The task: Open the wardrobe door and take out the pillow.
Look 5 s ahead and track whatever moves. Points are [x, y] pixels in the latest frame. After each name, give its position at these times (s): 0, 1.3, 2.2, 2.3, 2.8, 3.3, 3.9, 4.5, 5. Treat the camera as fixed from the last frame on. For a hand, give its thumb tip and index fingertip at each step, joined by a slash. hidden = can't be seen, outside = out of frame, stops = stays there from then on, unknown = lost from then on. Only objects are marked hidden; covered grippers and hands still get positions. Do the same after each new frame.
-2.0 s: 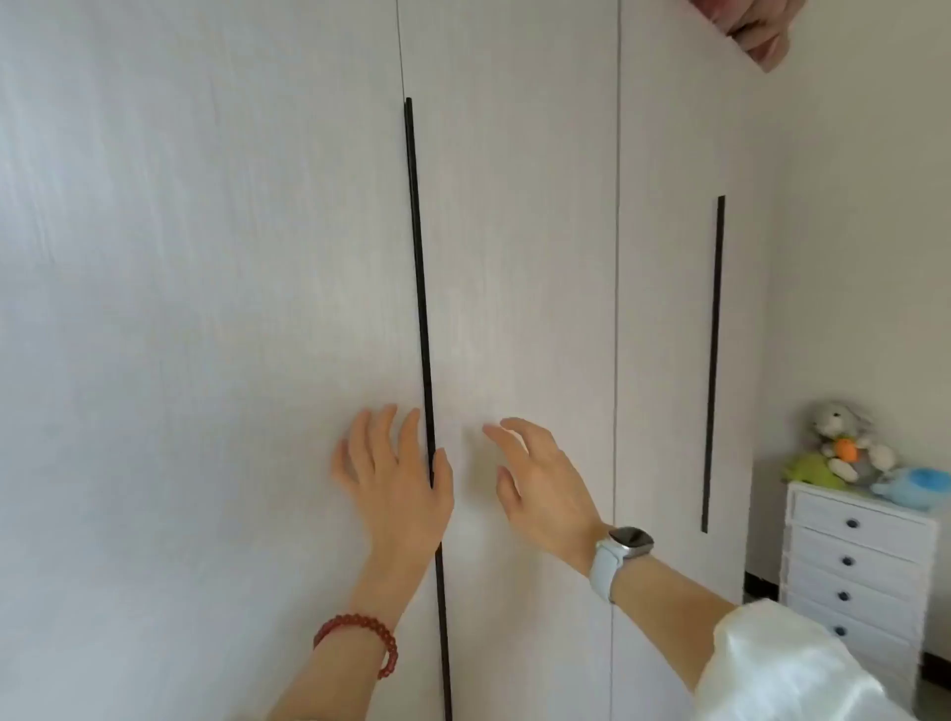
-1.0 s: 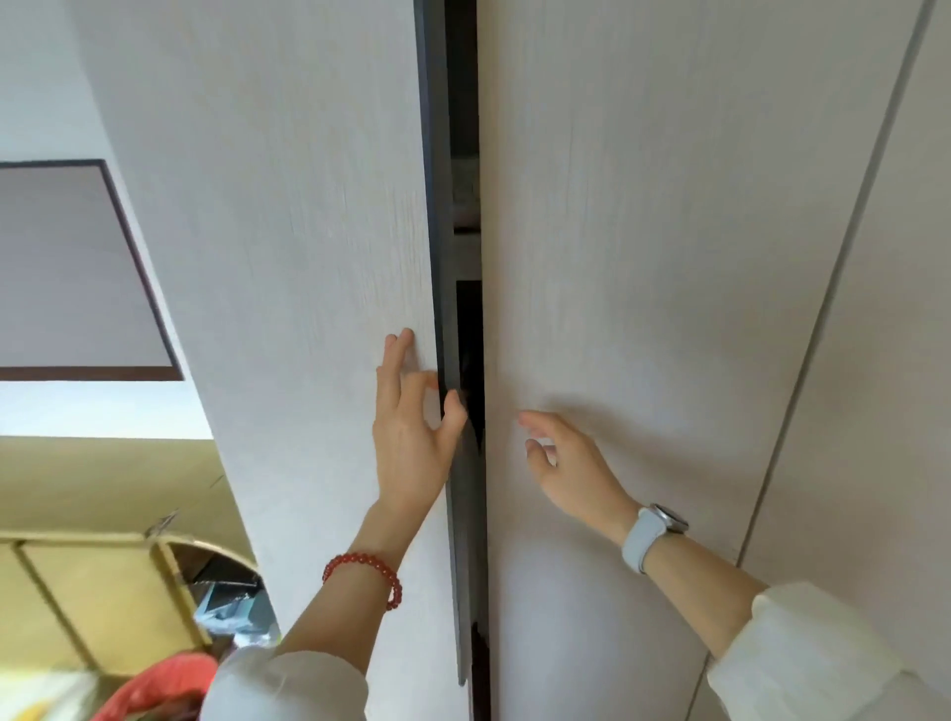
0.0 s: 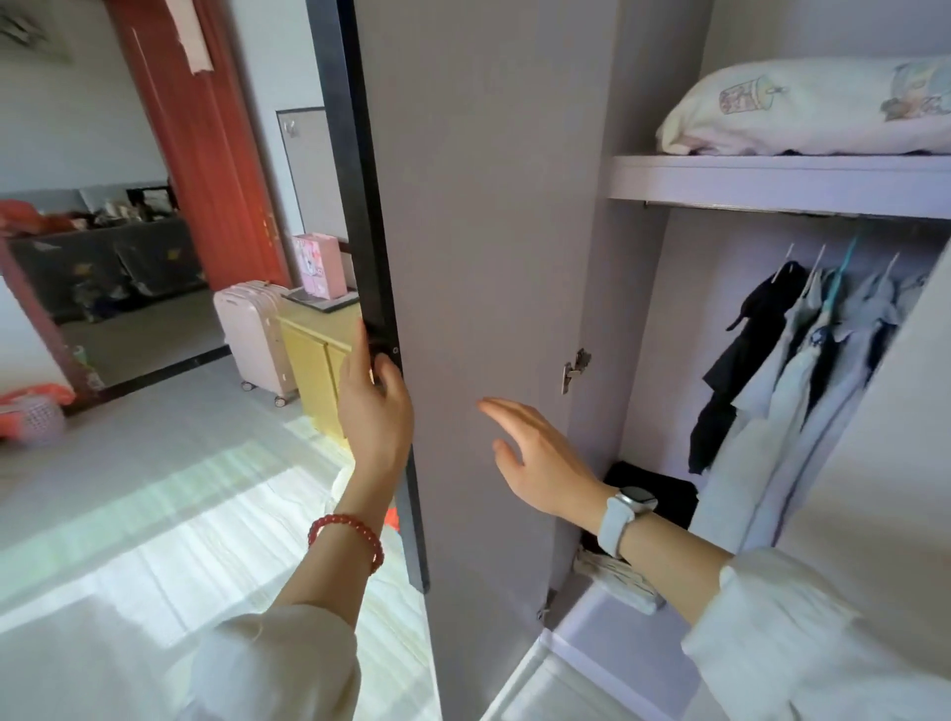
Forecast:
wardrobe door with black handle: [483, 342] [591, 347] stops
plain wardrobe door: [884, 476] outside outside outside hidden hidden hidden hidden hidden
cartoon-print pillow with pink back: [825, 110] [825, 110] [825, 110] [825, 110] [825, 110] [825, 110] [915, 79] outside outside
left hand: [379, 357]/[361, 316] [933, 354]/outside unknown
right hand: [494, 434]/[479, 396] outside unknown

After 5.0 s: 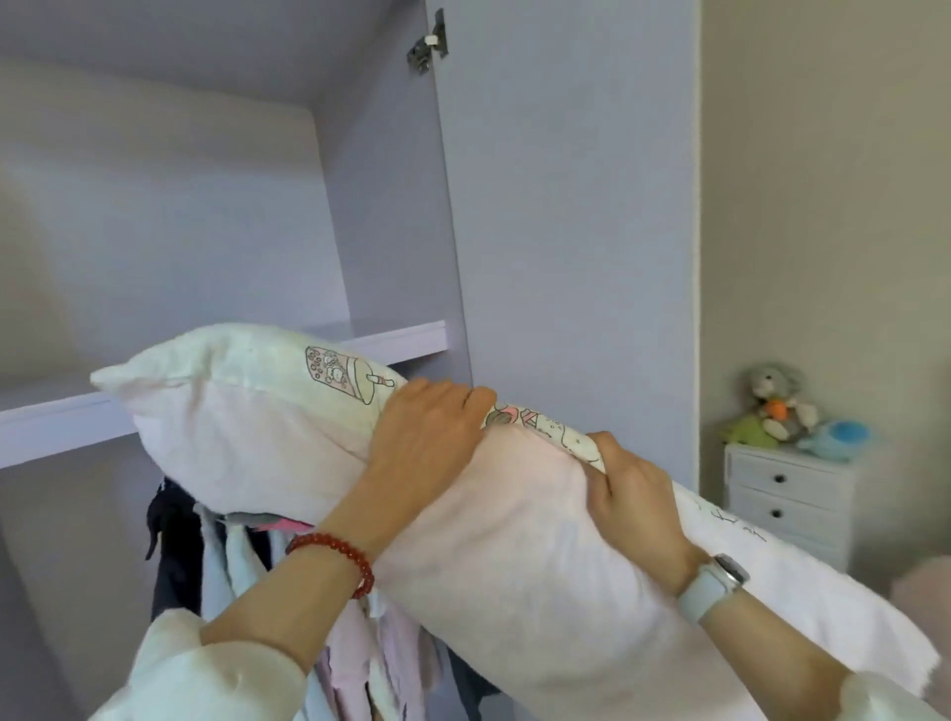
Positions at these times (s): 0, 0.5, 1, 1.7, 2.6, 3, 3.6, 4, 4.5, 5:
wardrobe door with black handle: outside outside outside outside outside outside outside [85, 626] [86, 589] [75, 585]
plain wardrobe door: [580, 297] [581, 396] [546, 462] [429, 501] [399, 460] stops
cartoon-print pillow with pink back: [505, 528] [597, 712] outside outside hidden hidden outside outside outside outside
left hand: [469, 415]/[464, 419] [542, 606]/[540, 603] [502, 669]/[493, 683] outside outside unknown
right hand: [588, 460]/[580, 450] [670, 502]/[712, 462] [578, 579]/[599, 511] [315, 659]/[301, 597] unknown

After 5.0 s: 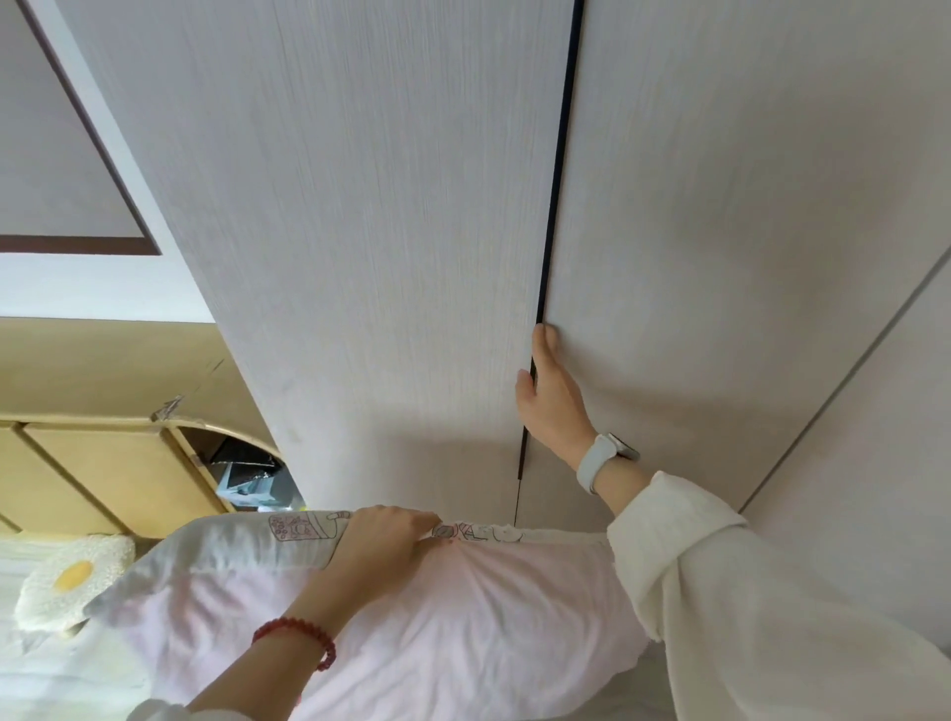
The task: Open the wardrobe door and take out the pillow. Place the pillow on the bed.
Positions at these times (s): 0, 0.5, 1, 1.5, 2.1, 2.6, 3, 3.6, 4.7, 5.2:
wardrobe door with black handle: [357, 253] [376, 296] [376, 296] hidden hidden hidden hidden hidden hidden hidden
cartoon-print pillow with pink back: [416, 617] [365, 618] outside hidden hidden hidden hidden hidden hidden hidden
left hand: [449, 526]/[432, 526] [358, 555]/[353, 552] outside unknown
right hand: [521, 370]/[540, 320] [406, 552]/[399, 506] outside outside unknown

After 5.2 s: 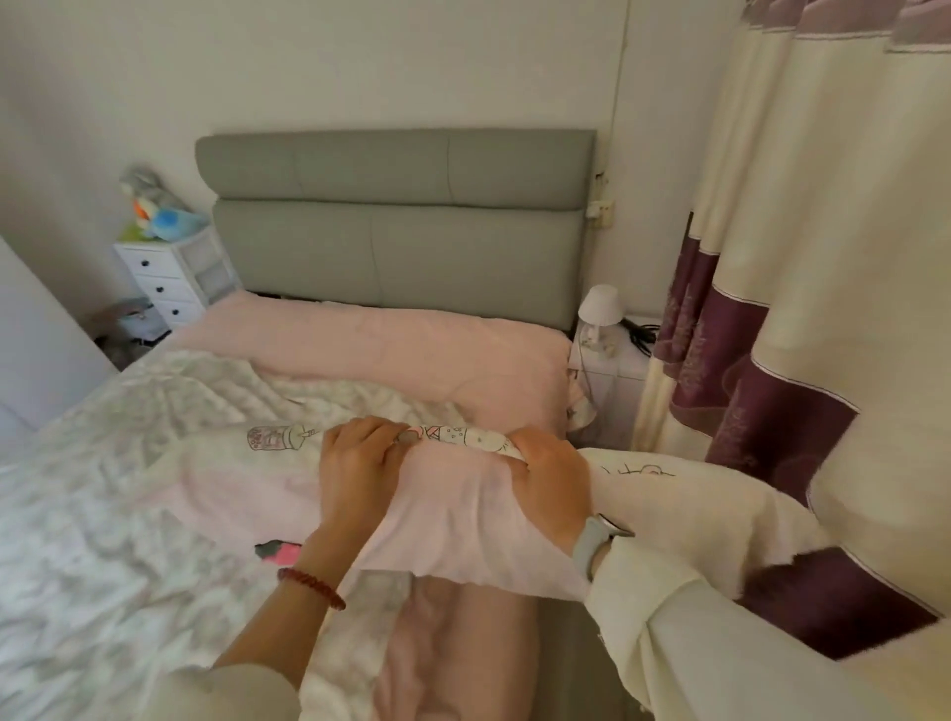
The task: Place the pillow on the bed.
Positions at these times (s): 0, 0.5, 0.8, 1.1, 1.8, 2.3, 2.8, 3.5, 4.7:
cartoon-print pillow with pink back: [461, 513] [495, 341] [461, 241] [453, 251] [442, 304] [435, 289] [442, 295] [445, 299] [457, 305]
left hand: [403, 438]/[401, 443] [454, 303]/[452, 307] [423, 221]/[424, 225] [412, 293]/[410, 286] [426, 341]/[402, 363] [417, 324]/[398, 334] [440, 328]/[416, 337] [468, 335]/[439, 353] [440, 459]/[426, 476]
right hand: [511, 459]/[508, 449] [516, 308]/[517, 306] [483, 226]/[479, 230] [463, 292]/[455, 292] [455, 305]/[451, 301] [446, 286]/[447, 287] [464, 303]/[470, 291] [498, 311]/[504, 301] [451, 408]/[445, 418]

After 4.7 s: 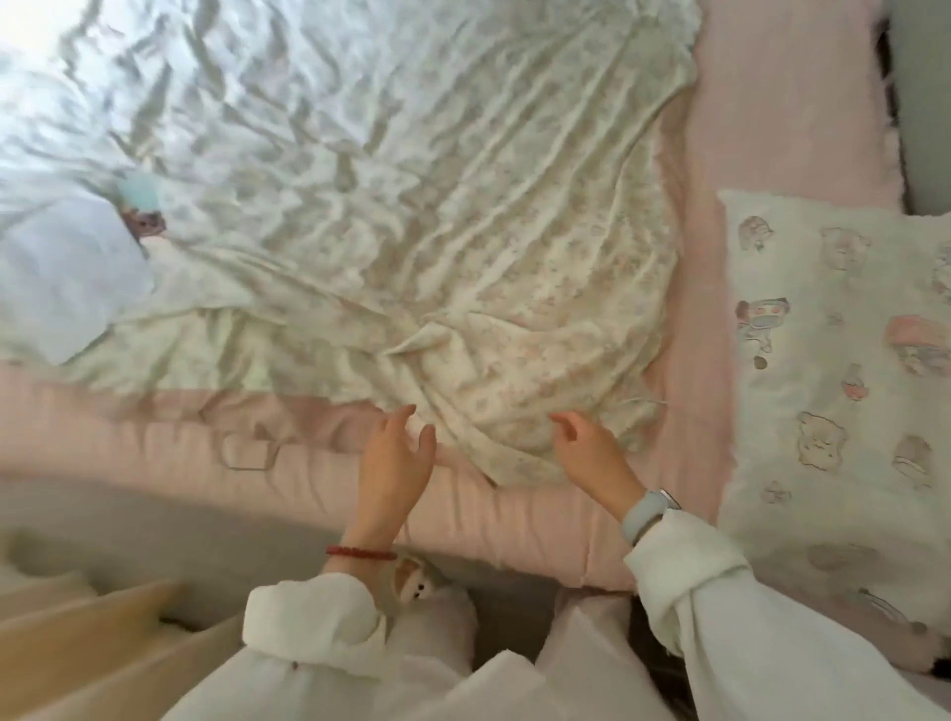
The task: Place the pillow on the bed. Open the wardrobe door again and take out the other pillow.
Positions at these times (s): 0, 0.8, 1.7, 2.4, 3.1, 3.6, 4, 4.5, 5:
left hand: [429, 423]/[412, 405] outside outside outside outside outside outside outside outside
right hand: [556, 425]/[546, 416] outside outside outside outside outside outside outside outside

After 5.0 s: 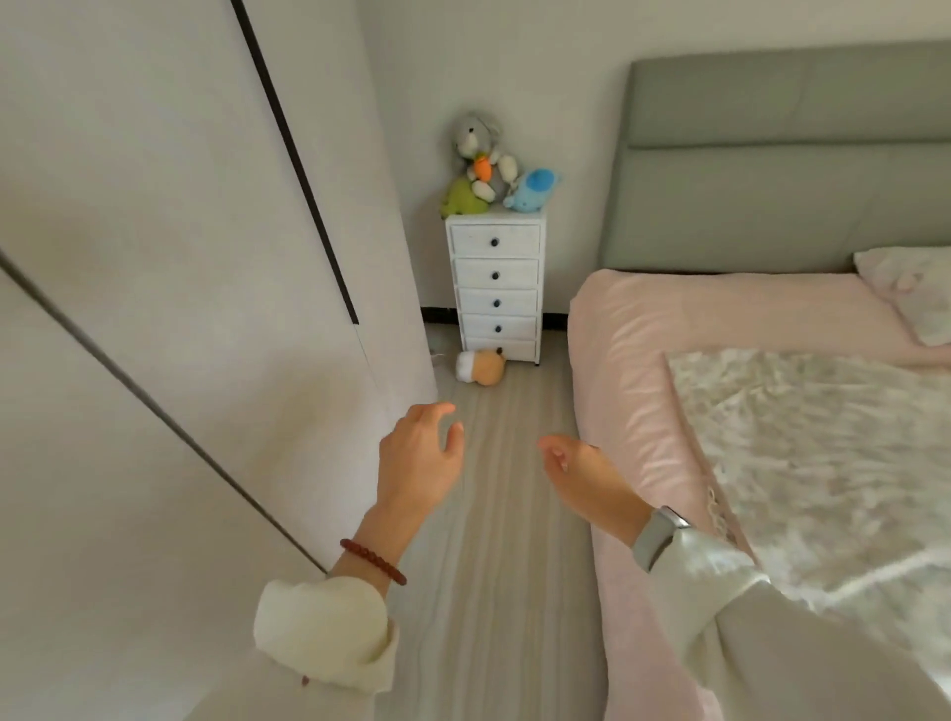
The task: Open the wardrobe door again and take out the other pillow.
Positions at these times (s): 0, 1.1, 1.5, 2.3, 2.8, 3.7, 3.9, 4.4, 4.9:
wardrobe door with black handle: [193, 268] outside outside outside outside [191, 119] [191, 119] hidden hidden
plain wardrobe door: [349, 208] [349, 208] [349, 208] [349, 208] [349, 208] outside outside outside outside
left hand: [453, 420]/[450, 403] outside outside outside [397, 45]/outside [248, 4]/outside outside outside outside
right hand: [552, 454]/[540, 454] outside outside [446, 43]/outside [372, 76]/[350, 53] [335, 22]/[311, 7] [343, 37]/[320, 17] [455, 27]/outside [543, 5]/outside

